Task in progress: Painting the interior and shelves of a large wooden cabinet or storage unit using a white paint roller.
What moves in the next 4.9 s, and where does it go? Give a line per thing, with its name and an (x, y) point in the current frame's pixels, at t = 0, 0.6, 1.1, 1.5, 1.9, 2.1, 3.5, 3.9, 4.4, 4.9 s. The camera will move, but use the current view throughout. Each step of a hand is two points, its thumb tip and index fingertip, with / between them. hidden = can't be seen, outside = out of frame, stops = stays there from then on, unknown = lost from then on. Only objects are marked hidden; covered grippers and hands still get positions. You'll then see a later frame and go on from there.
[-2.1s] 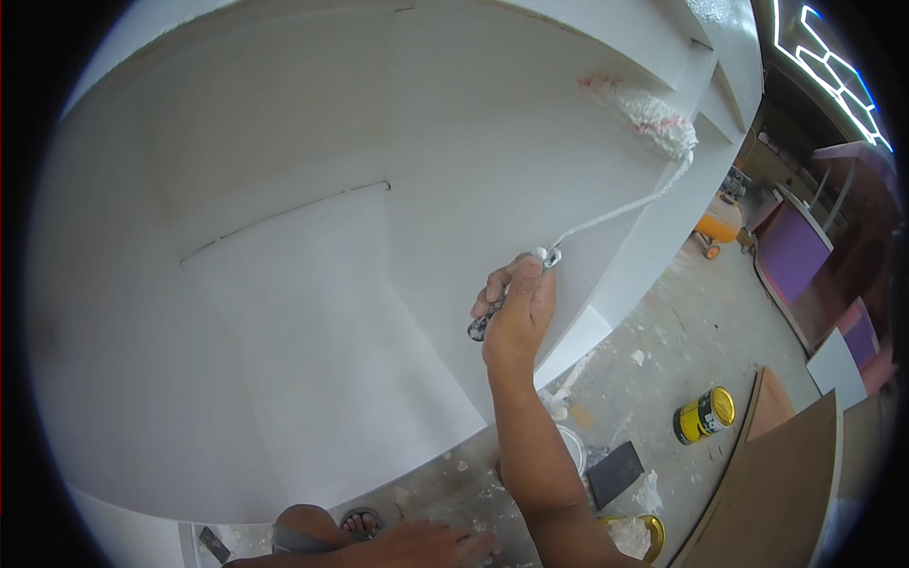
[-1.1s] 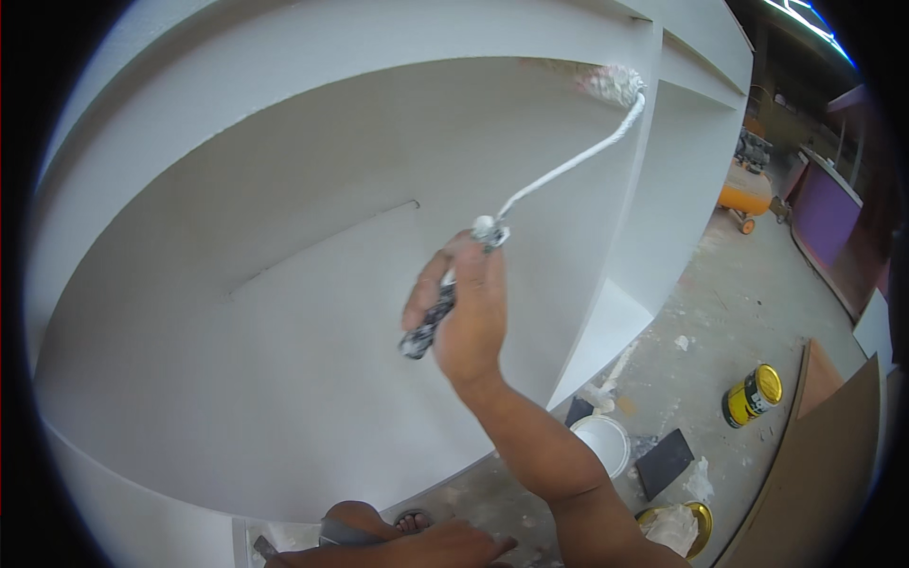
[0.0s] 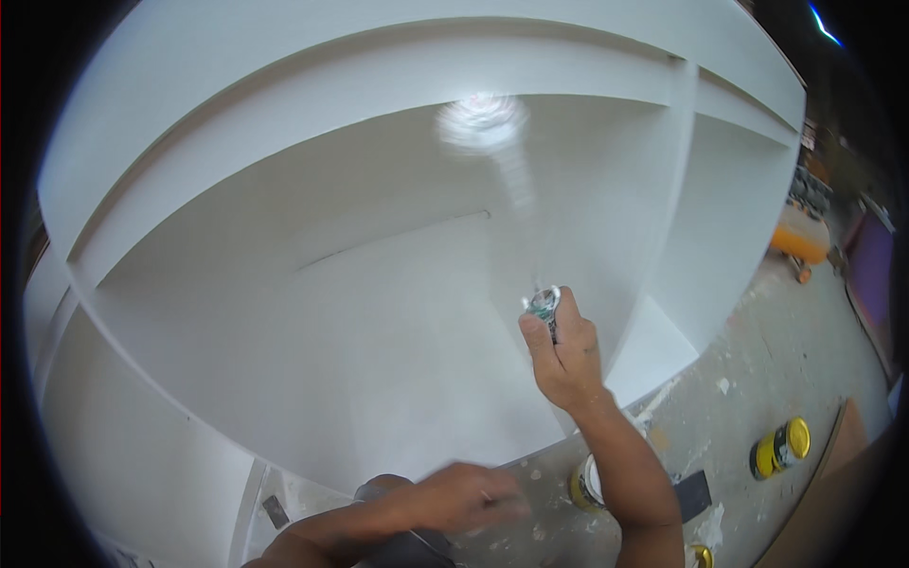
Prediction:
small paint roller with wire handle: (518, 199) (577, 174) (449, 196) (159, 332) (477, 192) (629, 240) (694, 182) (638, 175) (671, 176) (699, 268)
left hand: (509, 506)/(511, 499) (499, 537)/(504, 515) (497, 535)/(502, 513) (497, 532)/(505, 508) (488, 523)/(493, 500) (485, 525)/(491, 506) (495, 533)/(500, 508) (509, 532)/(510, 508) (507, 528)/(511, 503) (568, 495)/(577, 465)
right hand: (518, 307)/(525, 308) (575, 291)/(585, 288) (506, 288)/(518, 272) (258, 343)/(273, 306) (476, 335)/(483, 315) (625, 344)/(629, 321) (787, 203)/(778, 149) (752, 192)/(741, 137) (762, 192)/(754, 141) (749, 323)/(748, 295)

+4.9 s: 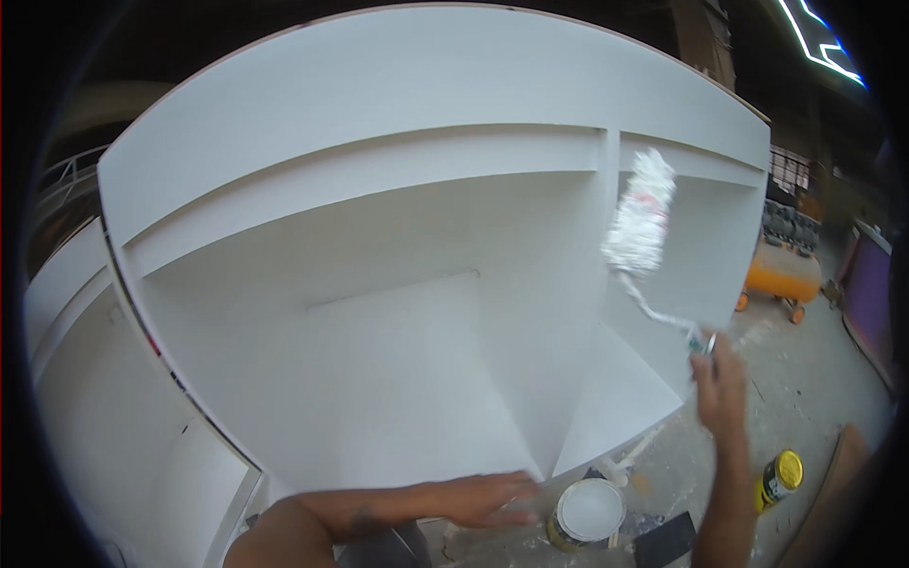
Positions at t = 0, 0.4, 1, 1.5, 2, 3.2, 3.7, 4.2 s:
small paint roller with wire handle: (646, 308) (779, 372) (637, 169) (134, 236) (358, 149) (766, 332) (563, 392) (578, 250)
left hand: (533, 514)/(545, 490) (653, 434)/(666, 388) (583, 497)/(595, 473) (578, 513)/(596, 485) (554, 522)/(570, 494) (640, 444)/(646, 407) (509, 436)/(507, 432) (535, 323)/(531, 321)
right hand: (696, 351)/(695, 327) (689, 402)/(674, 385) (734, 185)/(719, 154) (218, 159)/(208, 136) (486, 78)/(441, 48) (703, 377)/(681, 363) (619, 485)/(611, 473) (658, 521)/(642, 525)

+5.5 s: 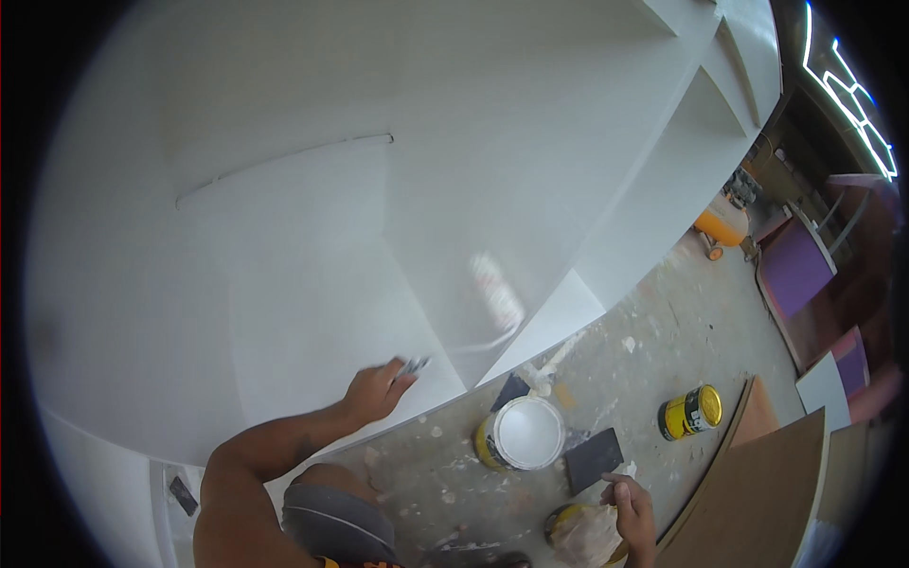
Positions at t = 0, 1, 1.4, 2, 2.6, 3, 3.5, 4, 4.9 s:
small paint roller with wire handle: (476, 346) (447, 233) (469, 6) (385, 274) (395, 21) (398, 256) outside (450, 254) (473, 143)
left hand: (417, 372)/(408, 364) (393, 280)/(386, 273) (438, 49)/(430, 71) (356, 305)/(351, 318) (386, 58)/(384, 69) (361, 276)/(355, 284) (423, 37)/(413, 58) (391, 288)/(381, 284) (417, 195)/(409, 194)
right hand: (622, 480)/(607, 477) (558, 479)/(553, 471) (542, 474)/(535, 467) (561, 478)/(555, 471) (562, 471)/(555, 466) (567, 479)/(560, 477) (567, 476)/(558, 472) (575, 483)/(566, 477) (586, 473)/(574, 471)

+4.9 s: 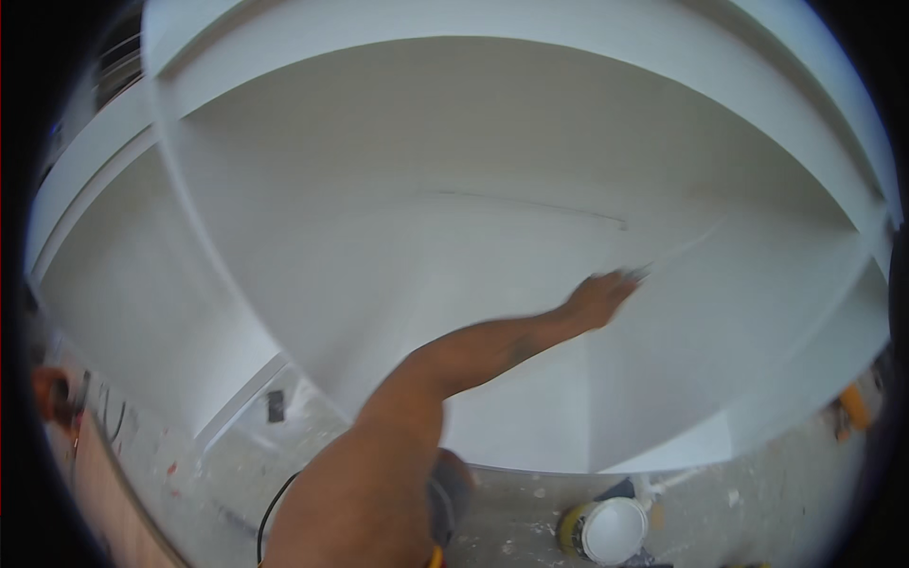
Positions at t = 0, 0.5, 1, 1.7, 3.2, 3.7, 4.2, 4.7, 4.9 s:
small paint roller with wire handle: (679, 250) (621, 338) (446, 415) (230, 513) (371, 440) (181, 491) (281, 475) (313, 512) (358, 504)
open yellow can of white paint: (606, 531) (606, 531) (606, 531) (606, 531) (606, 531) (596, 518) (560, 508) (481, 503) (510, 500)
left hand: (621, 280)/(613, 276) (586, 352)/(569, 356) (403, 467)/(383, 469) (245, 559)/outside (309, 504)/(296, 511) outside (270, 542)/(276, 553) (292, 567)/outside (327, 561)/(321, 555)
right hand: outside (649, 531)/(641, 524) (636, 545)/(633, 538) (634, 566)/outside (635, 493)/(640, 485) (645, 487)/(608, 497) (615, 484)/(576, 488) (524, 467)/(491, 478) (538, 457)/(520, 455)

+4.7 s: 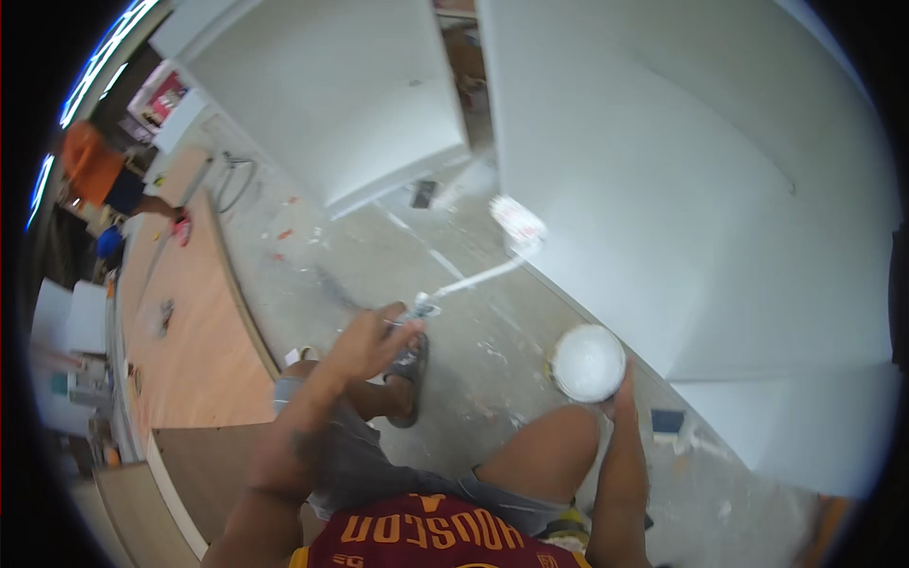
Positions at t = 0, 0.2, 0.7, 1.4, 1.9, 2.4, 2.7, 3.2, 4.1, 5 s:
small paint roller with wire handle: (480, 277) (525, 288) (635, 338) (695, 385) (679, 370) (673, 372) (646, 351) (568, 327) (516, 254) (467, 299)
open yellow can of white paint: (587, 364) (608, 376) (600, 390) (594, 368) (593, 365) (552, 334) (478, 277) (450, 282) (453, 272) (446, 309)
left hand: (427, 318)/(412, 327) (461, 327)/(451, 324) (559, 390)/(562, 374) (572, 349)/(552, 359) (580, 357)/(547, 363) (539, 318)/(500, 319) (465, 268)/(436, 282) (435, 277)/(427, 297) (422, 239)/(443, 245) (429, 262)/(452, 267)
right hand: (636, 356)/(605, 349) (650, 356)/(636, 347) (570, 364)/(559, 345) (638, 406)/(634, 409) (625, 396)/(621, 398) (620, 400)/(617, 405) (609, 388)/(605, 396) (551, 369)/(555, 383) (542, 287)/(544, 268) (489, 325)/(487, 306)

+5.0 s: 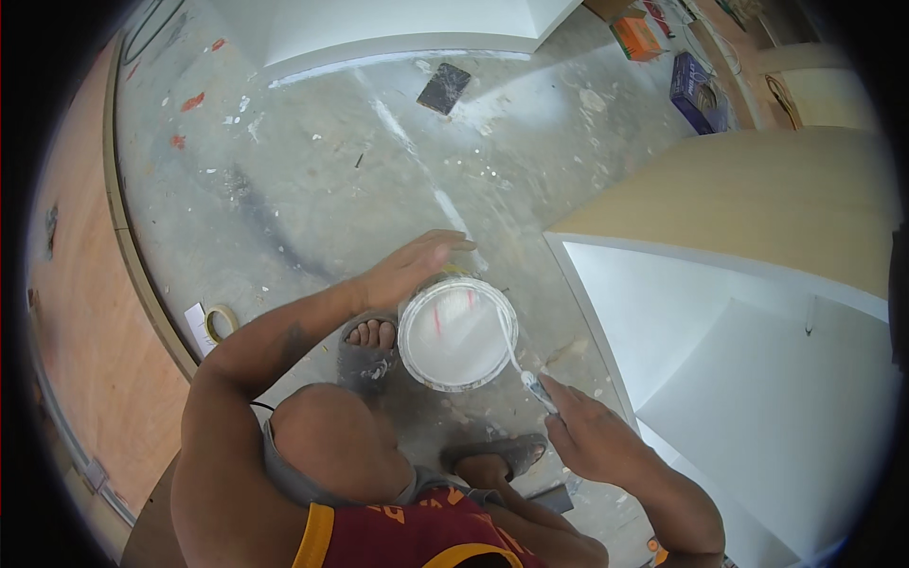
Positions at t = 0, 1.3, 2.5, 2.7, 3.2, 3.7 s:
small paint roller with wire handle: (510, 348) (514, 281) (511, 285) (510, 277) stops
open yellow can of white paint: (456, 331) (479, 270) stops
left hand: (445, 250)/(466, 244) (482, 188)/(492, 214) (484, 191)/(492, 208) stops
right hand: (552, 422)/(545, 376) (584, 317)/(569, 296) (577, 326)/(565, 308) (581, 325)/(563, 302) (566, 301)/(554, 288) (592, 309)/(579, 311)

